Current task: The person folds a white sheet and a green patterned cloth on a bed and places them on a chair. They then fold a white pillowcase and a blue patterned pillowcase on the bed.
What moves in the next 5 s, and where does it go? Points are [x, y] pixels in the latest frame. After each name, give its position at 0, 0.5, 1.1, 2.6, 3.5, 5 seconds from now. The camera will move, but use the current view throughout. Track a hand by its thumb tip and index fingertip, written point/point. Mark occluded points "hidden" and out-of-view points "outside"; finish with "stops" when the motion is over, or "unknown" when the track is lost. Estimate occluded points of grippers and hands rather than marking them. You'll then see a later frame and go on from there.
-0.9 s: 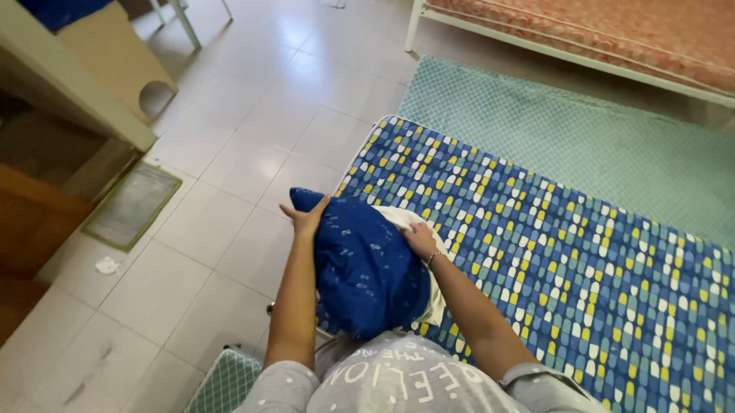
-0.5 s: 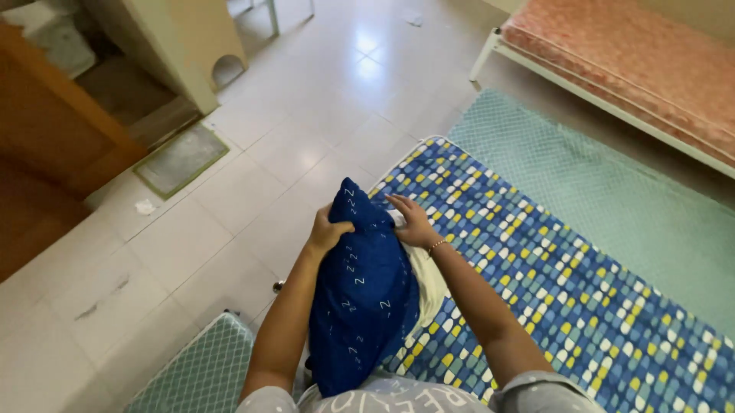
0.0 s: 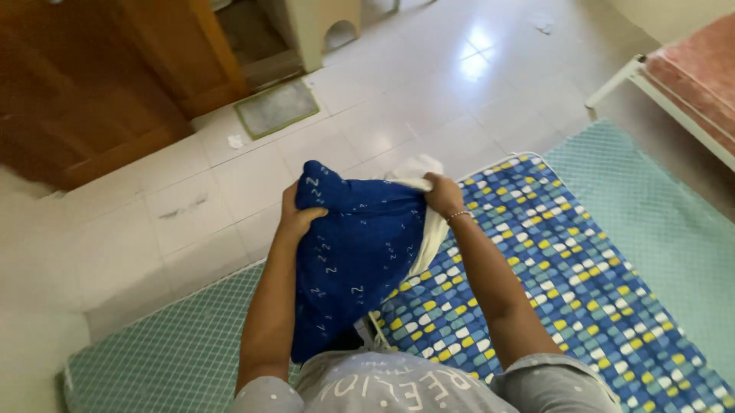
blue pillow with white Z pattern: [354, 252] [288, 224] [227, 186] [189, 51] [222, 3] outside
cream white pillowcase: [431, 224] [392, 167] [319, 127] [295, 48] outside [361, 2]
left hand: [322, 214]/[319, 184] [215, 215]/[186, 198] [264, 169]/[256, 168] [225, 34]/[217, 34] [252, 19]/outside outside
right hand: [423, 193]/[421, 180] [381, 153]/[379, 151] [298, 146]/[302, 141] [242, 32]/[258, 20] outside outside

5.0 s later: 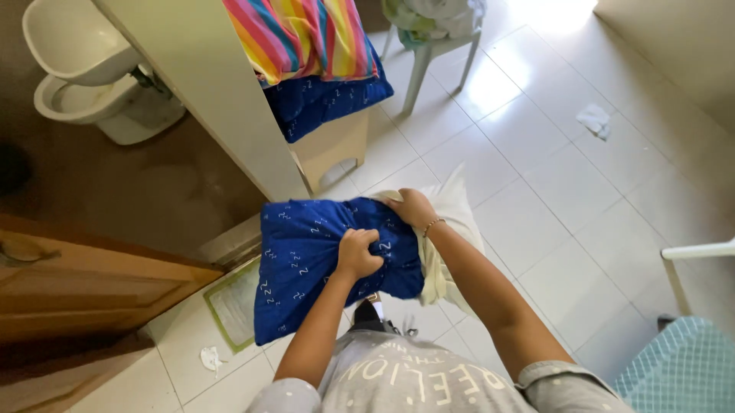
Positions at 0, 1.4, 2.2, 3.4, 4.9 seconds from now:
blue pillow with white Z pattern: [342, 255] [356, 255] [311, 280] [335, 303] [441, 220]
cream white pillowcase: [450, 235] [418, 168] [354, 169] [382, 199] [529, 204]
left hand: [376, 253]/[376, 242] [358, 224]/[321, 200] [335, 231]/[330, 222] [334, 291]/[320, 274] [453, 218]/[449, 211]
right hand: [387, 199]/[401, 200] [392, 205]/[364, 202] [333, 206]/[309, 195] [378, 156]/[373, 147] [558, 174]/[524, 168]

